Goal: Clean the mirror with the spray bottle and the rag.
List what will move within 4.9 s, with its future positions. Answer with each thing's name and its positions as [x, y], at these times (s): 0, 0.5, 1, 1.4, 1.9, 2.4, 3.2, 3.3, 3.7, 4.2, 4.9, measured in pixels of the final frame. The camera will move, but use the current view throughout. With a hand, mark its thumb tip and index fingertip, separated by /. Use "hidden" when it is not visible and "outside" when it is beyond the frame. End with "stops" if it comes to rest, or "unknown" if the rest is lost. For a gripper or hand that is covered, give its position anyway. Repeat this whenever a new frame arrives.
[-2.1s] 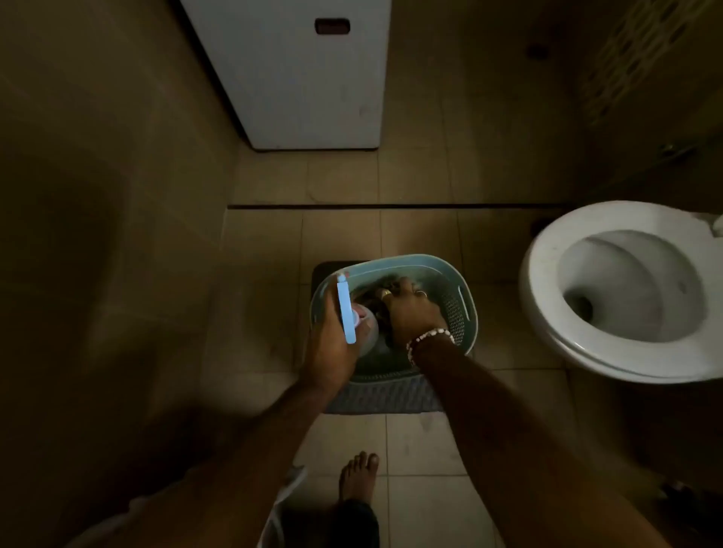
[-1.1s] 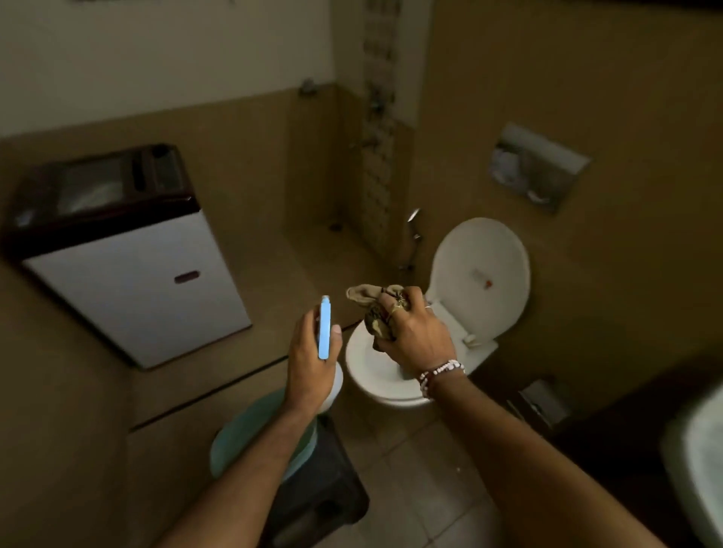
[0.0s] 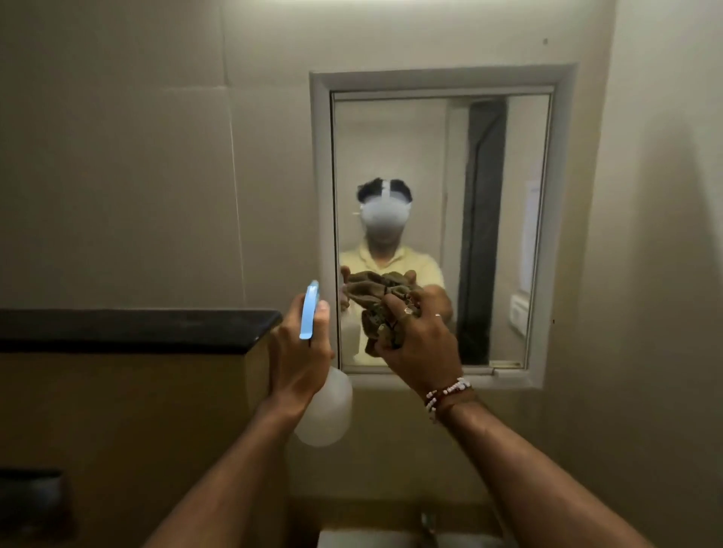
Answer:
translucent spray bottle with blue head: [320, 381] [330, 330] [340, 304] [338, 307] [345, 305] [336, 299] [332, 245] [338, 246] [347, 248] [319, 254] [324, 280]
olive-brown rag: [384, 305] [403, 263] [413, 245] [413, 243] [409, 239] [387, 256] [364, 122] [399, 116] [524, 108] [357, 190] [443, 181]
left hand: [321, 298]/[326, 299] [331, 248]/[339, 252] [341, 216]/[348, 231] [341, 213]/[347, 239] [350, 208]/[358, 238] [334, 208]/[344, 235] [324, 144]/[331, 178] [333, 143]/[340, 173] [343, 148]/[350, 186] [318, 143]/[331, 182] [321, 180]/[329, 207]
right hand: [376, 341]/[385, 296] [396, 290]/[413, 246] [403, 268]/[421, 228] [398, 272]/[415, 228] [397, 271]/[415, 225] [374, 277]/[380, 245] [359, 150]/[373, 112] [393, 143]/[410, 108] [512, 121]/[538, 101] [344, 211]/[347, 180] [427, 190]/[449, 168]

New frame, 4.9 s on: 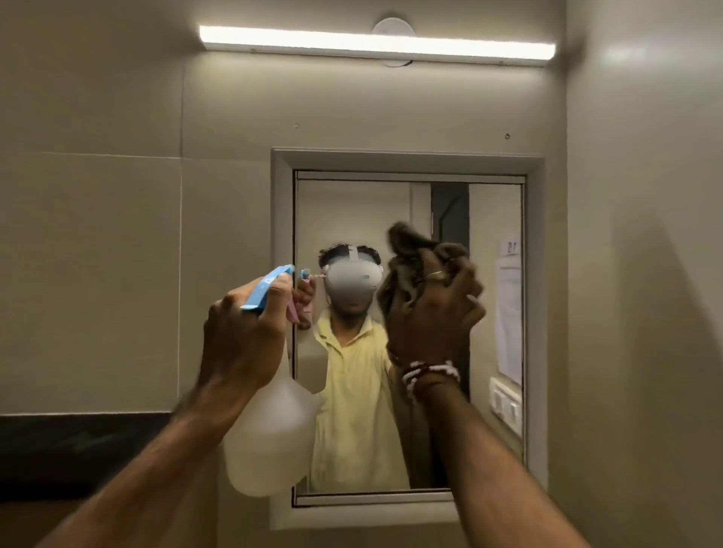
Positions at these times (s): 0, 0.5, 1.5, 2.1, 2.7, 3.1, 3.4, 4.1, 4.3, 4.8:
translucent spray bottle with blue head: [271, 398] [263, 419] [259, 479] [283, 530] [322, 542] [378, 486] [372, 371] [259, 348] [248, 401] [294, 432]
olive-brown rag: [418, 267] [373, 332] [359, 413] [415, 433] [418, 441] [499, 393] [505, 229] [323, 203] [312, 287] [350, 383]
left hand: [273, 270]/[285, 298] [273, 285]/[279, 323] [274, 350]/[283, 389] [295, 400]/[302, 417] [327, 421]/[341, 428] [386, 364]/[392, 380] [386, 257]/[392, 294] [261, 223]/[273, 259] [259, 277]/[272, 319] [312, 308]/[321, 356]
right hand: [401, 276]/[425, 252] [350, 354]/[363, 310] [345, 445]/[356, 396] [392, 456]/[428, 422] [390, 476]/[419, 424] [490, 413]/[513, 383] [489, 250]/[513, 224] [319, 235]/[327, 196] [303, 314]/[307, 279] [329, 405]/[327, 376]

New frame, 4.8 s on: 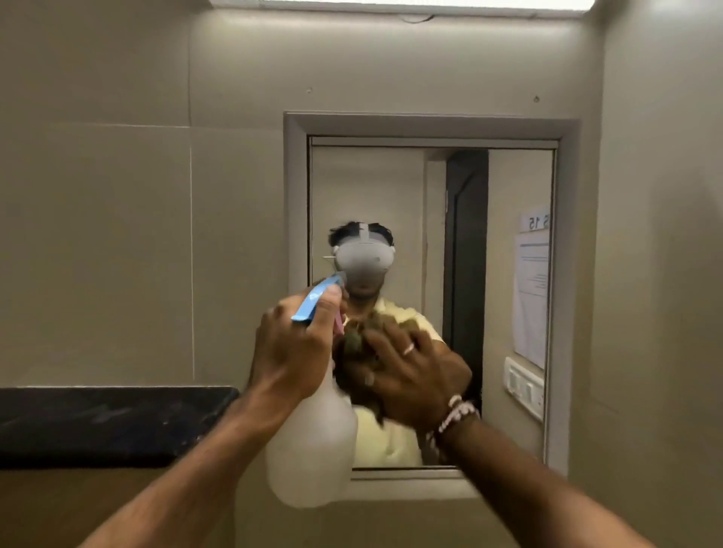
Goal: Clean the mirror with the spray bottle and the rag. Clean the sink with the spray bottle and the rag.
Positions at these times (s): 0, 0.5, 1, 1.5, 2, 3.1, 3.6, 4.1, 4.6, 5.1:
translucent spray bottle with blue head: [313, 407] [342, 366] [381, 414] [440, 336] outside outside outside outside outside outside
olive-brown rag: [367, 359] [406, 245] [432, 359] [509, 200] [502, 425] outside outside outside outside outside
left hand: [330, 281]/[339, 330] [351, 237]/[361, 286] [402, 295]/[410, 325] [455, 224]/[466, 264] [447, 438]/[458, 444] outside outside outside outside outside
right hand: [346, 381]/[343, 352] [393, 272]/[403, 231] [418, 383]/[416, 350] [500, 220]/[514, 187] [491, 446]/[494, 409] outside outside outside outside outside

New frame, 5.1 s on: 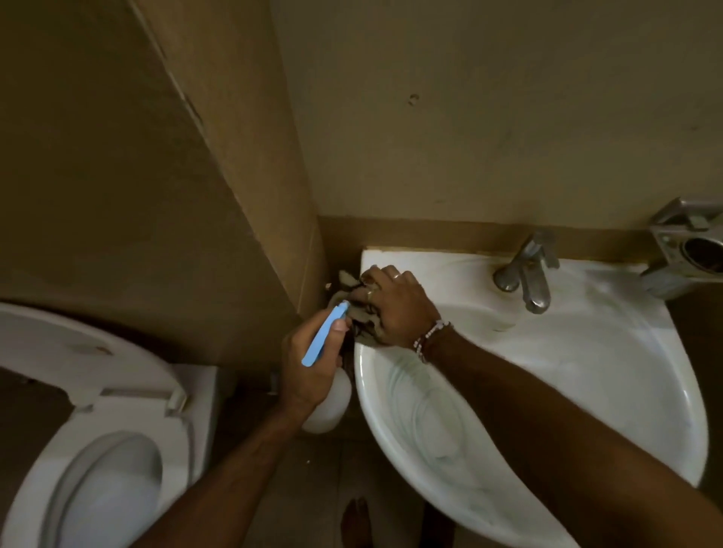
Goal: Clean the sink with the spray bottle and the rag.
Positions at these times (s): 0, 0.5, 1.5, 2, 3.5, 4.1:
translucent spray bottle with blue head: [324, 381] [316, 422] [322, 534] outside outside [618, 451]
olive-brown rag: [357, 303] [350, 323] [359, 401] [458, 517] [681, 403] [678, 381]
left hand: [337, 316]/[346, 309] [317, 363]/[325, 353] [330, 473]/[334, 444] [403, 542]/[399, 509] [716, 514]/outside [674, 393]/[636, 383]
right hand: [354, 318]/[351, 292] [348, 343]/[349, 311] [350, 426]/[359, 370] [459, 535]/[447, 491] [669, 418]/[701, 389] [675, 395]/[688, 361]

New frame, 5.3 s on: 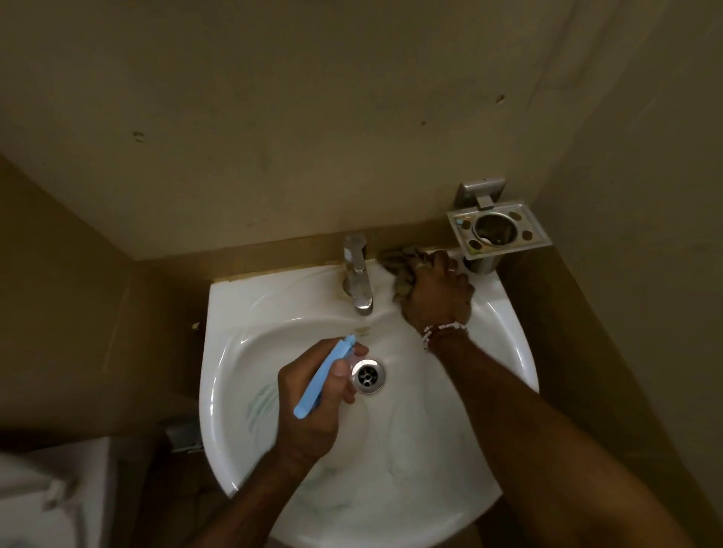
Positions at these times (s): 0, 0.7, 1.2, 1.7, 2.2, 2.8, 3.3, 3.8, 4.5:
translucent spray bottle with blue head: [332, 409] [315, 432] [285, 441] [306, 451] [295, 437] [254, 452] [207, 472] [138, 495] [101, 495]
olive-brown rag: [409, 271] [389, 286] [335, 308] [357, 362] [407, 365] [437, 378] [449, 378] [444, 401] [277, 386]
left hand: [338, 349]/[362, 348] [319, 365]/[346, 355] [275, 379]/[301, 369] [306, 389]/[330, 375] [288, 363]/[312, 347] [235, 376]/[269, 358] [186, 400]/[229, 373] [114, 422]/[175, 396] [83, 423]/[135, 397]
right hand: [406, 285]/[417, 272] [381, 301]/[393, 285] [330, 319]/[337, 308] [358, 397]/[358, 372] [416, 389]/[419, 368] [440, 404]/[448, 380] [451, 396]/[459, 374] [445, 427]/[452, 394] [259, 410]/[296, 366]

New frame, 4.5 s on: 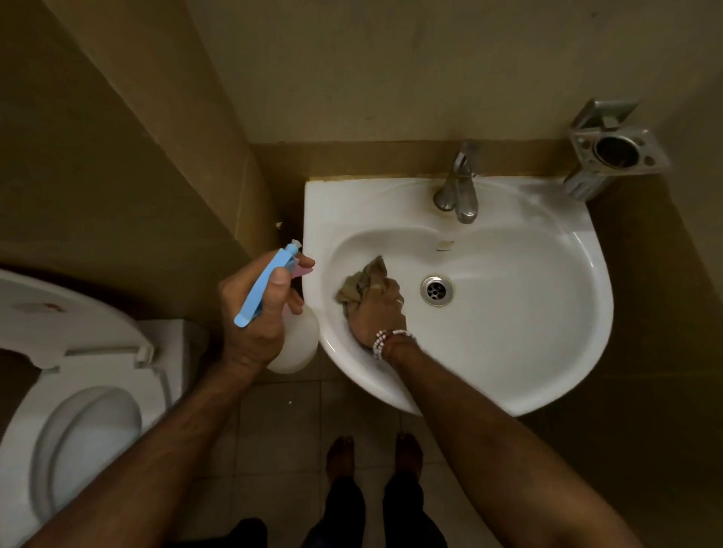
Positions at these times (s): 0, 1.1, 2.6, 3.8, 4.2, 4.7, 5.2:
translucent spray bottle with blue head: [282, 319] [272, 321] [269, 336] [267, 306] [256, 345] [295, 449] [312, 493]
olive-brown rag: [363, 284] [383, 345] [305, 269] [338, 203] [313, 242] [362, 383] [326, 321]
left hand: [276, 256]/[299, 249] [264, 263]/[288, 255] [253, 283]/[278, 287] [259, 257]/[281, 249] [249, 296]/[270, 288] [288, 398]/[299, 375] [300, 444]/[308, 407]
right hand: [347, 301]/[379, 269] [393, 367]/[376, 339] [294, 279]/[303, 252] [324, 225]/[337, 195] [302, 260]/[314, 230] [359, 400]/[352, 351] [318, 327]/[339, 311]

